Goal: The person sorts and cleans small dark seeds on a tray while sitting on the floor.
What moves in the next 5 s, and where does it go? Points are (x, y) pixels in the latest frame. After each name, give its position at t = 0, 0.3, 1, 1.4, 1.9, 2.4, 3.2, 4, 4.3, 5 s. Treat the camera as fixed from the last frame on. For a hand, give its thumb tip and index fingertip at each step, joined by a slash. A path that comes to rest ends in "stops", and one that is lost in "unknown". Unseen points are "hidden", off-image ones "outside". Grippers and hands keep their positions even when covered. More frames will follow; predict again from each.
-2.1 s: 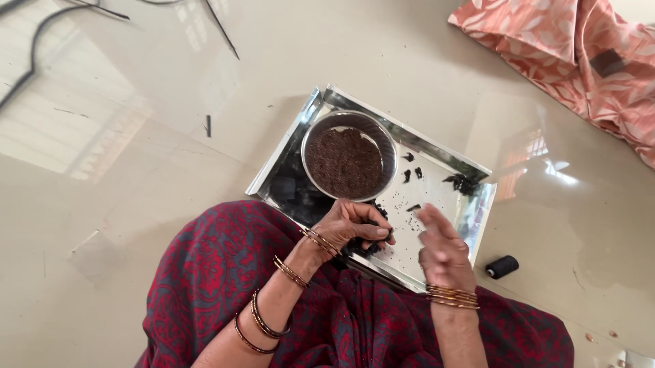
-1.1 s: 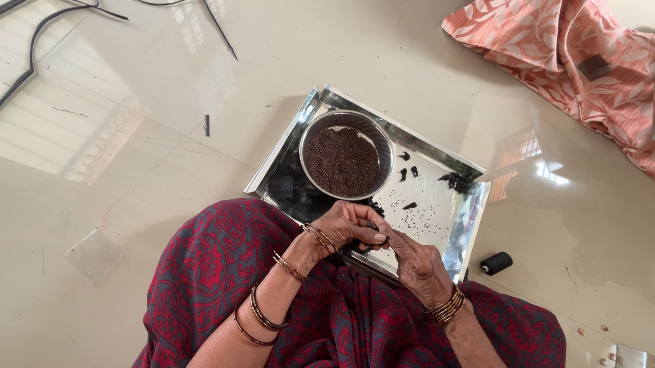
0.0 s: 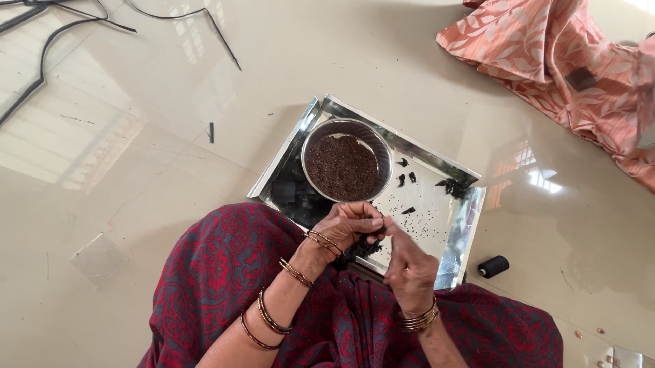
black fabric garland: (363, 245) (366, 241) (369, 233) (368, 235) (358, 243) (358, 231) (361, 231) (359, 237) (365, 235) (359, 241)
small black fabric bud: (408, 211) (408, 211) (408, 211) (408, 211) (408, 211) (408, 211) (408, 211) (413, 203) (393, 225) (370, 231)
left hand: (378, 220)/(379, 221) (375, 208)/(374, 210) (383, 238)/(381, 240) (378, 237)/(377, 238) (382, 237)/(380, 236) (381, 244)/(387, 243) (376, 233)/(376, 237) (382, 230)/(380, 231) (384, 227)/(385, 225) (380, 229)/(382, 225)
right hand: (389, 251)/(388, 223) (447, 241)/(452, 241) (492, 260)/(492, 250) (411, 256)/(397, 254) (402, 239)/(393, 216) (401, 253)/(380, 224) (485, 251)/(494, 252) (421, 214)/(421, 210) (402, 234)/(402, 227) (400, 231)/(399, 227)

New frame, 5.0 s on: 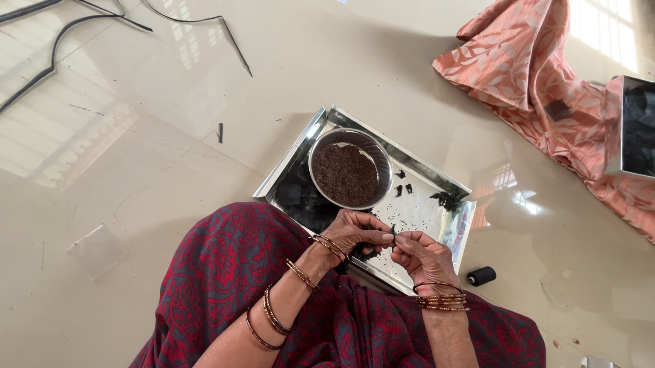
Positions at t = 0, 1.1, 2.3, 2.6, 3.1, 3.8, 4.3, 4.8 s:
black fabric garland: (366, 247) (367, 246) (369, 233) (373, 227) (368, 229) (367, 246) stops
left hand: (387, 236)/(388, 232) (382, 226)/(375, 228) (392, 254)/(388, 252) (389, 256)/(386, 253) (386, 271)/(388, 264) (381, 239)/(381, 234) (374, 225)/(371, 224) (376, 233)/(373, 231)
right hand: (404, 239)/(401, 235) (412, 239)/(400, 240) (426, 260)/(415, 253) (409, 254)/(402, 227) (411, 267)/(386, 241) (392, 259)/(406, 232) (478, 257)/(485, 258) (465, 268)/(466, 260)

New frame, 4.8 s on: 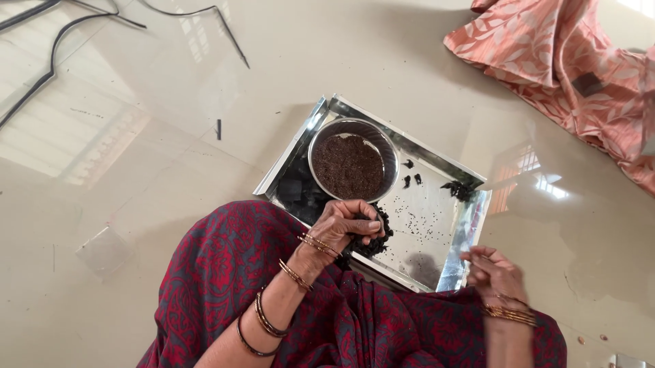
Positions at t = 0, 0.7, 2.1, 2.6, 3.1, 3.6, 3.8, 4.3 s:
black fabric garland: (370, 237) (360, 236) (364, 213) (368, 228) (369, 215) (372, 216) (371, 211) (366, 212)
left hand: (377, 224)/(374, 222) (385, 227)/(383, 223) (382, 240)/(384, 235) (377, 221)/(378, 218) (382, 236)/(382, 235) (384, 238)/(384, 237) (385, 244)/(384, 241) (384, 236)/(381, 237)
right hand: (481, 257)/(482, 249) (428, 231)/(422, 226) (405, 242)/(382, 221) (436, 241)/(434, 239) (430, 242)/(433, 226) (419, 228)/(407, 228) (402, 229)/(391, 234) (452, 186)/(449, 186)

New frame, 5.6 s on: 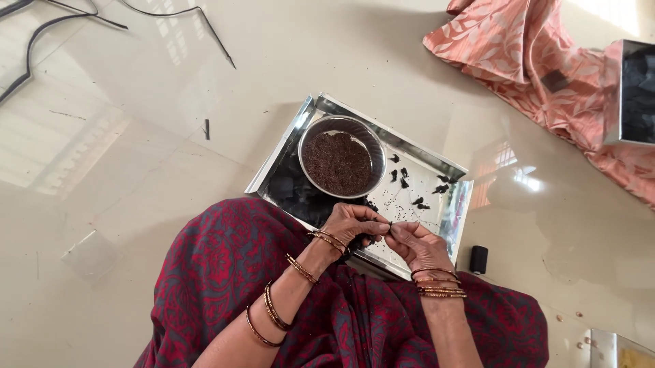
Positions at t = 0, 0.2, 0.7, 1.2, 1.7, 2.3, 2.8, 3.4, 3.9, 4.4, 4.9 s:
black fabric garland: (362, 229) (362, 234) (366, 230) (375, 223) (370, 223) (372, 224) (371, 215) (371, 216) (371, 216) (372, 218) (369, 221)
left hand: (386, 226)/(385, 224) (385, 223)/(383, 221) (384, 223)/(382, 220) (389, 229)/(387, 225) (384, 227)/(380, 227) (380, 220)/(375, 222) (395, 240)/(394, 238) (403, 249)/(401, 249) (396, 248)/(395, 248) (380, 225)/(379, 225) (374, 215)/(373, 217)
right hand: (401, 230)/(398, 226) (399, 232)/(394, 226) (397, 233)/(395, 226) (398, 233)/(395, 228) (389, 246)/(389, 250) (422, 211)/(411, 214) (414, 244)/(404, 239) (417, 233)/(408, 225) (440, 240)/(430, 234) (459, 244)/(430, 237) (432, 283)/(416, 280)

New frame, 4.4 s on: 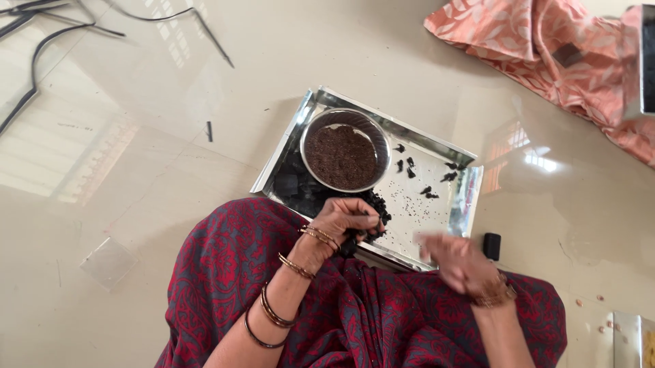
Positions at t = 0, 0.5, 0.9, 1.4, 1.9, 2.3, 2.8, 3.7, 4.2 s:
black fabric garland: (366, 213) (363, 216) (361, 209) (349, 206) (351, 206) (359, 205) (364, 203) (367, 191) (359, 194)
left hand: (375, 219)/(375, 219) (368, 209)/(368, 212) (372, 228)/(372, 228) (369, 237)/(371, 231) (364, 226)/(369, 225) (355, 204)/(358, 206) (351, 200)/(352, 202) (374, 209)/(372, 212) (364, 201)/(362, 202)
right hand: (460, 234)/(430, 227) (432, 275)/(416, 273) (383, 253)/(376, 228) (395, 254)/(372, 225) (398, 253)/(376, 232) (434, 231)/(435, 220) (485, 213)/(491, 199) (394, 194)/(386, 201) (438, 193)/(434, 172)

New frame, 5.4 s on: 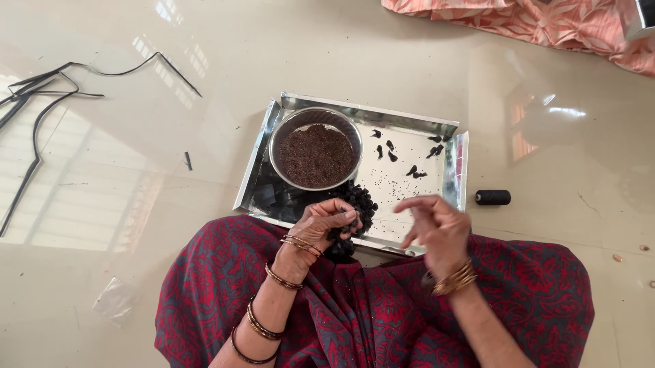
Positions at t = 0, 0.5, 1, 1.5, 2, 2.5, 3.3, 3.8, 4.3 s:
black fabric garland: (351, 211) (351, 212) (361, 207) (352, 209) (354, 213) (343, 210) (344, 205) (341, 203) (337, 211)
small black fabric bud: (420, 175) (420, 175) (420, 175) (420, 175) (423, 177) (370, 201) (357, 206) hidden hidden
left hand: (350, 213)/(352, 216) (335, 216)/(335, 218) (332, 213)/(332, 210) (348, 208)/(348, 214) (357, 215)/(353, 218) (357, 210)/(357, 206) (355, 205)/(354, 206) (359, 216)/(357, 215) (339, 196)/(336, 200)
right hand: (415, 203)/(404, 205) (534, 244)/(532, 229) (509, 222)/(500, 211) (440, 178)/(431, 169) (430, 186)/(427, 175) (384, 199)/(380, 200) (368, 213)/(367, 209) (379, 199)/(376, 199) (379, 216)/(371, 213)

